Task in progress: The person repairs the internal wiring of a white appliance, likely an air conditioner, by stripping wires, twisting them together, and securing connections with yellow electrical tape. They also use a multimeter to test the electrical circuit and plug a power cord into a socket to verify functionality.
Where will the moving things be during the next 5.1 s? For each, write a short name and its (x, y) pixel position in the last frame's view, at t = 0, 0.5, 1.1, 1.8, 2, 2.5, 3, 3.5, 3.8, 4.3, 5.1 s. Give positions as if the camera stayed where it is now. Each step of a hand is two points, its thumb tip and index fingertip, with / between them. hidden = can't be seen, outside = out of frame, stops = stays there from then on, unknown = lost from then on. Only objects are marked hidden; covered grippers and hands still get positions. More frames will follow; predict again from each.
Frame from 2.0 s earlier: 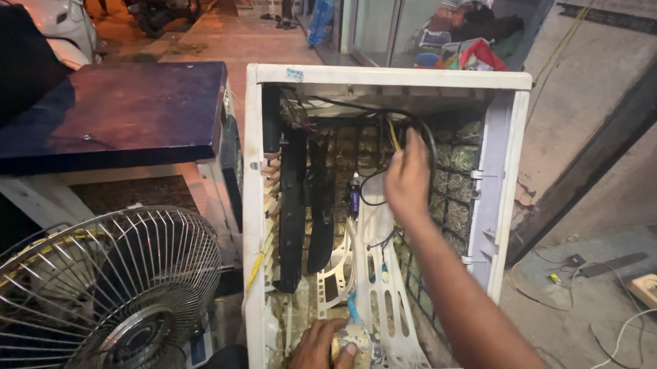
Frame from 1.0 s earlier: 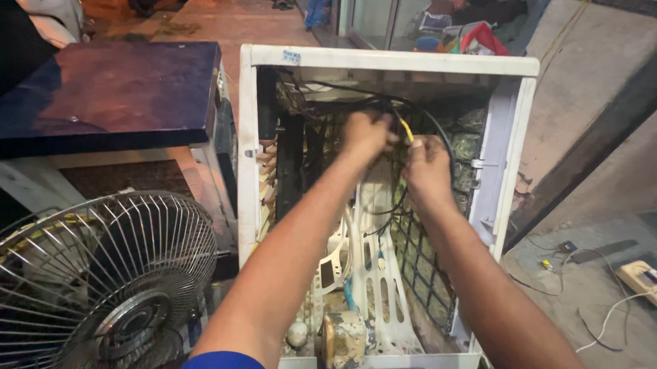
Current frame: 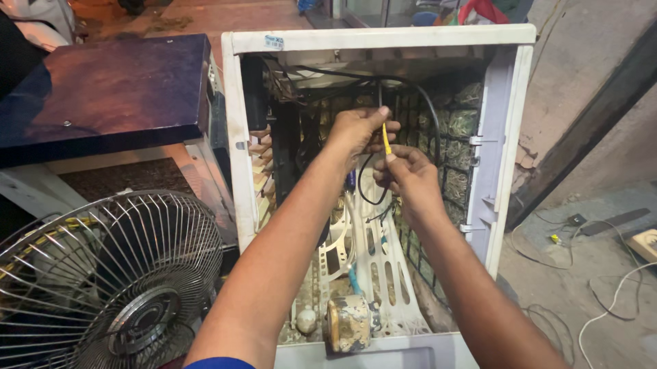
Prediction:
black electrical cable: (386, 138) (389, 128) (389, 139) (392, 138) (385, 139) (383, 137) (375, 135) (379, 138) (370, 143) (383, 134) (392, 127)
strip of yellow electrical tape: (386, 140) (389, 128) (390, 144) (392, 142) (385, 141) (383, 139) (374, 127) (379, 139) (370, 137) (382, 136) (392, 130)
left hand: (385, 110)/(388, 115) (396, 125)/(389, 127) (395, 127)/(386, 129) (390, 157)/(391, 164) (381, 159)/(376, 169) (373, 160)/(381, 167) (373, 167)/(377, 161) (368, 170)/(371, 164) (382, 184)/(382, 177) (382, 168)/(385, 163) (353, 200)/(334, 179)
right hand: (392, 156)/(389, 151) (398, 148)/(402, 148) (391, 170)/(406, 160) (379, 168)/(394, 143) (389, 157)/(385, 154) (386, 150)/(382, 154) (378, 144)/(376, 150) (380, 155)/(385, 162) (357, 159)/(364, 162) (384, 150)/(380, 147) (380, 160)/(380, 153)

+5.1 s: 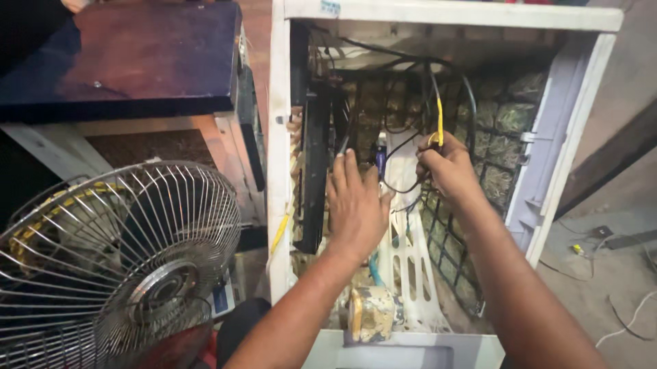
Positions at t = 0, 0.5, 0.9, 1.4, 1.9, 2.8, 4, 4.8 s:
black electrical cable: (440, 121) (443, 118) (438, 117) (432, 127) (431, 128) (419, 129) (410, 123) (412, 124)
strip of yellow electrical tape: (440, 124) (438, 124) (438, 119) (432, 129) (433, 133) (418, 130) (408, 128) (412, 124)
left hand: (393, 194)/(375, 170) (426, 215)/(416, 198) (435, 140)/(428, 143) (423, 134)/(420, 147) (439, 123)/(443, 138) (406, 151)/(408, 146) (397, 138)/(407, 140) (404, 141)/(404, 144)
right hand: (422, 155)/(423, 148) (448, 132)/(434, 134) (444, 136)/(431, 135) (432, 154)/(420, 155) (428, 158)/(418, 167) (424, 144)/(422, 143) (440, 140)/(441, 119) (409, 140)/(409, 150)

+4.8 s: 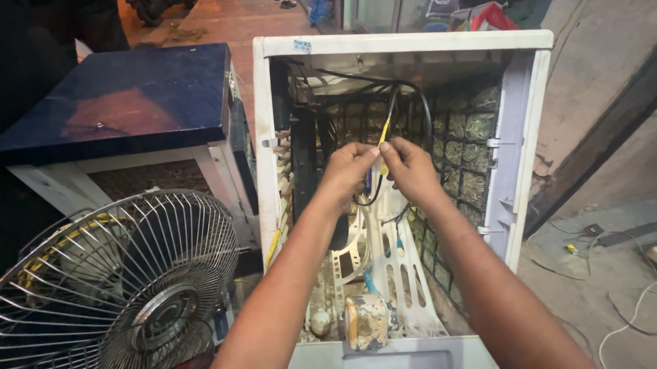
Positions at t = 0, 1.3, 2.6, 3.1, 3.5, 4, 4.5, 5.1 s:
black electrical cable: (384, 133) (383, 130) (383, 116) (382, 134) (393, 128) (380, 131) (378, 133) (381, 143)
strip of yellow electrical tape: (384, 133) (383, 130) (383, 117) (382, 133) (392, 123) (380, 132) (378, 133) (369, 154)
left hand: (379, 149)/(379, 152) (375, 134)/(375, 150) (373, 126)/(376, 140) (373, 148)/(363, 151) (387, 145)/(383, 143) (369, 141)/(373, 157) (370, 142)/(373, 158) (380, 154)/(382, 160)
right hand: (383, 148)/(384, 157) (393, 124)/(371, 136) (393, 153)/(388, 144) (382, 139)/(372, 150) (385, 132)/(392, 138) (395, 157)/(379, 153) (383, 133)/(369, 140) (340, 211)/(333, 198)

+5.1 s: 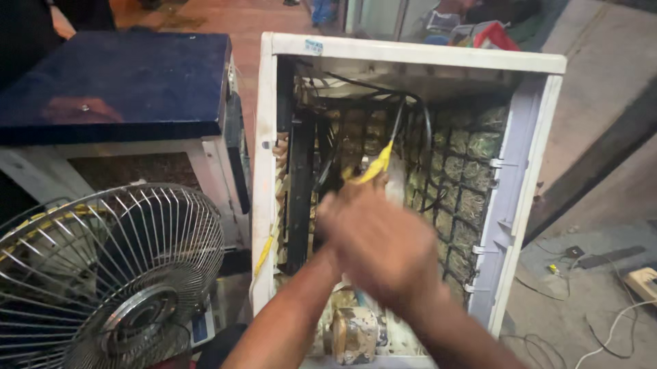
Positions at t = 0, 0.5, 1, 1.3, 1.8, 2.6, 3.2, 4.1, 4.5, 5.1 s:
black electrical cable: (385, 156) (380, 149) (390, 152) (384, 157) (393, 145) (387, 147) (398, 154) (389, 146) (393, 158) (404, 169)
strip of yellow electrical tape: (376, 167) (378, 148) (383, 156) (384, 158) (383, 156) (358, 163) (392, 151) (383, 145) (386, 158) (401, 174)
left hand: (383, 166)/(384, 173) (367, 161)/(371, 178) (366, 162)/(365, 163) (379, 157)/(380, 154) (394, 145)/(391, 134) (378, 146)/(390, 157) (376, 150)/(367, 156) (384, 154)/(390, 169) (378, 165)/(369, 164) (396, 191)/(394, 191)
right hand: (348, 228)/(342, 214) (396, 150)/(374, 144) (393, 160)/(386, 169) (380, 180)/(387, 187) (380, 196)/(390, 203) (387, 150)/(378, 141) (399, 171)/(396, 181) (398, 145)/(381, 139) (397, 171)/(395, 178) (404, 188)/(410, 197)

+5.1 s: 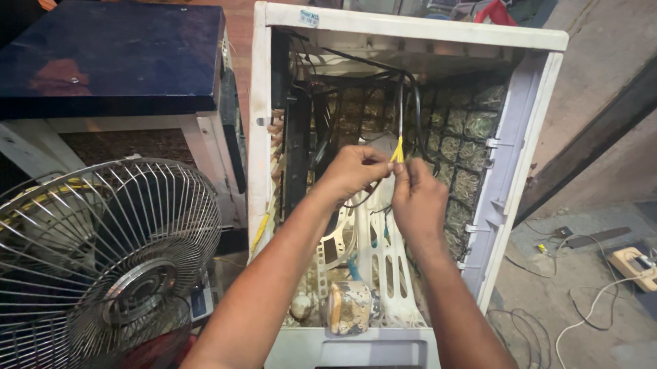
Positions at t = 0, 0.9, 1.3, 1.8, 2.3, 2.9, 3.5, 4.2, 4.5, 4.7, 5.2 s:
black electrical cable: (400, 147) (387, 141) (390, 141) (406, 151) (413, 134) (414, 141) stops
strip of yellow electrical tape: (397, 152) (348, 170) (389, 144) (399, 150) (379, 175) (400, 167) stops
left hand: (392, 168)/(390, 168) (376, 158)/(391, 166) (379, 155)/(390, 165) (390, 163)/(383, 159) (375, 198)/(382, 171) (268, 204)/(240, 157) (271, 207)/(242, 170) (269, 208)/(241, 166) (273, 208)/(245, 161) (272, 210)/(243, 164) (326, 212)/(311, 189)
right hand: (400, 164)/(405, 173) (435, 173)/(422, 161) (397, 148)/(385, 152) (404, 174)/(401, 186) (425, 196)/(435, 185) (503, 187)/(518, 168) (494, 248)/(490, 235) (500, 207)/(535, 177) (503, 214)/(531, 181) (502, 218)/(532, 182) (497, 202)/(539, 172)

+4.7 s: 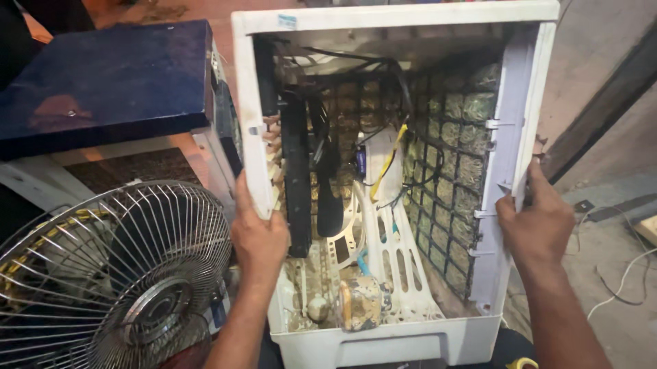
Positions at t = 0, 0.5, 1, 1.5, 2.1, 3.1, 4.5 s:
black electrical cable: (402, 131) (402, 131) (402, 131) (409, 126) (385, 135) (388, 126) (399, 116)
strip of yellow electrical tape: (388, 162) (388, 162) (388, 162) (409, 130) (387, 139) (386, 131) (370, 264)
left hand: (273, 212)/(240, 170) (323, 210)/(302, 189) (381, 181)/(383, 171) (404, 133)/(404, 122) (385, 140)/(380, 133) (383, 130)/(381, 115) (400, 206)/(384, 201)
right hand: (508, 198)/(536, 158) (498, 183)/(537, 147) (420, 193)/(416, 188) (409, 138)/(412, 123) (399, 143)/(397, 141) (392, 138)/(386, 148) (368, 318)/(359, 313)

